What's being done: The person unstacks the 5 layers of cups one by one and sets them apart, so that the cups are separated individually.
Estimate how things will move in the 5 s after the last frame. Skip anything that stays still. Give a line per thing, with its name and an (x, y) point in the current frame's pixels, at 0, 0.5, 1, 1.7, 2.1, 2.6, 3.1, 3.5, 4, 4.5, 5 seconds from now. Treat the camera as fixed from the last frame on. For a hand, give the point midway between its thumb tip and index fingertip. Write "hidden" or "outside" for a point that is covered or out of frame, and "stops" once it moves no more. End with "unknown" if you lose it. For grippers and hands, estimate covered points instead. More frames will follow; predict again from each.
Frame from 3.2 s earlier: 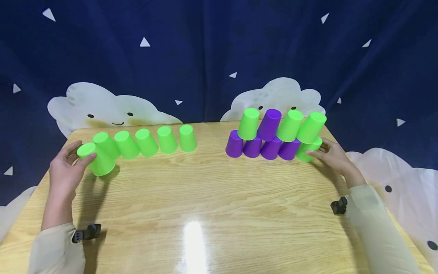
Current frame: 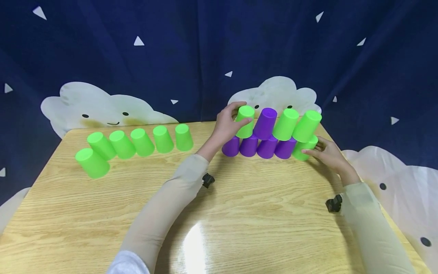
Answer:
green plastic cup: (245, 122) (234, 128) (201, 140) (135, 145) (120, 154) (119, 159) (117, 161) (114, 161) stops
left hand: (250, 111) (237, 117) (203, 130) (135, 134) (119, 141) (118, 147) (115, 147) (117, 141) (154, 137) (204, 125) (250, 119)

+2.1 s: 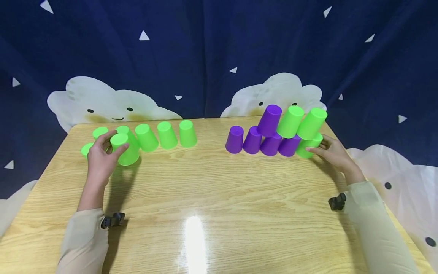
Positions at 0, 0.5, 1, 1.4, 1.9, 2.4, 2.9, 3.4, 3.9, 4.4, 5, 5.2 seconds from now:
purple plastic cup: (270, 120) (270, 120) (270, 120) (270, 120) (270, 120) (270, 120) (270, 120) (271, 121) (272, 121) (270, 118) (240, 122) (217, 126)
left hand: (123, 136) (122, 142) (120, 142) (122, 137) (158, 133) (209, 122) (254, 116) (276, 109) (279, 109) (276, 105) (246, 111) (222, 116)

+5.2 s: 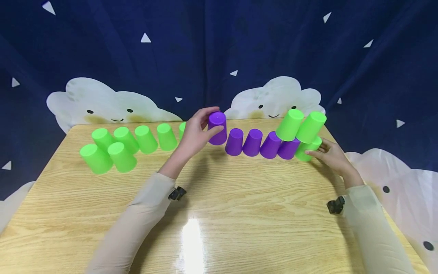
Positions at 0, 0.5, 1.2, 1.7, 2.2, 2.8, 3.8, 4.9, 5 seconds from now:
purple plastic cup: (218, 129) (168, 138) (148, 154) stops
left hand: (222, 118) (171, 128) (149, 145) (145, 146) (145, 144) (164, 130) (264, 112) (298, 113) (299, 114)

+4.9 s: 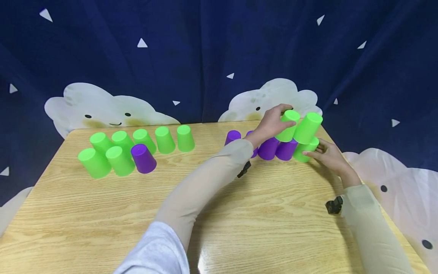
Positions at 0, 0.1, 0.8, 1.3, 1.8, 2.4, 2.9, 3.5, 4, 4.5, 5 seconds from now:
green plastic cup: (287, 126) (288, 126) (279, 122) (249, 125) (209, 134) (178, 148) (167, 155) stops
left hand: (295, 114) (295, 115) (286, 111) (254, 114) (213, 125) (179, 139) (168, 146) (168, 140) (202, 128) (262, 120) (302, 117)

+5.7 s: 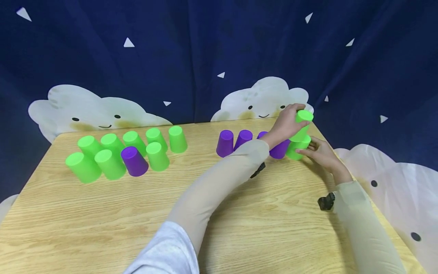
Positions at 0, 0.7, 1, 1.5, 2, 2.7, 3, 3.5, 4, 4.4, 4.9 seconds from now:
green plastic cup: (300, 126) (299, 122) (287, 117) (251, 117) (217, 127) (189, 148) (185, 151) (180, 154) stops
left hand: (308, 113) (305, 109) (293, 104) (255, 104) (218, 116) (189, 137) (186, 140) (181, 143) (182, 141) (193, 137) (222, 134)

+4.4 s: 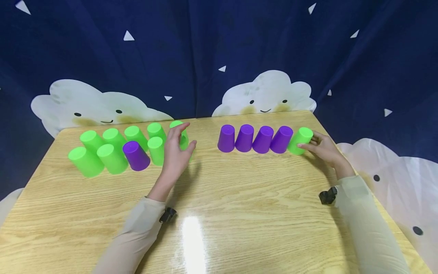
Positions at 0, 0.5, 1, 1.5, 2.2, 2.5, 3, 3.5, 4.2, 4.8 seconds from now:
purple plastic cup: (227, 139) (227, 139) (227, 138) (226, 137) (222, 137) (199, 149) (146, 167) (93, 179) (77, 180) (77, 181)
left hand: (194, 132) (223, 129) (231, 129) (230, 127) (227, 128) (203, 140) (148, 158) (90, 168) (70, 169) (69, 169)

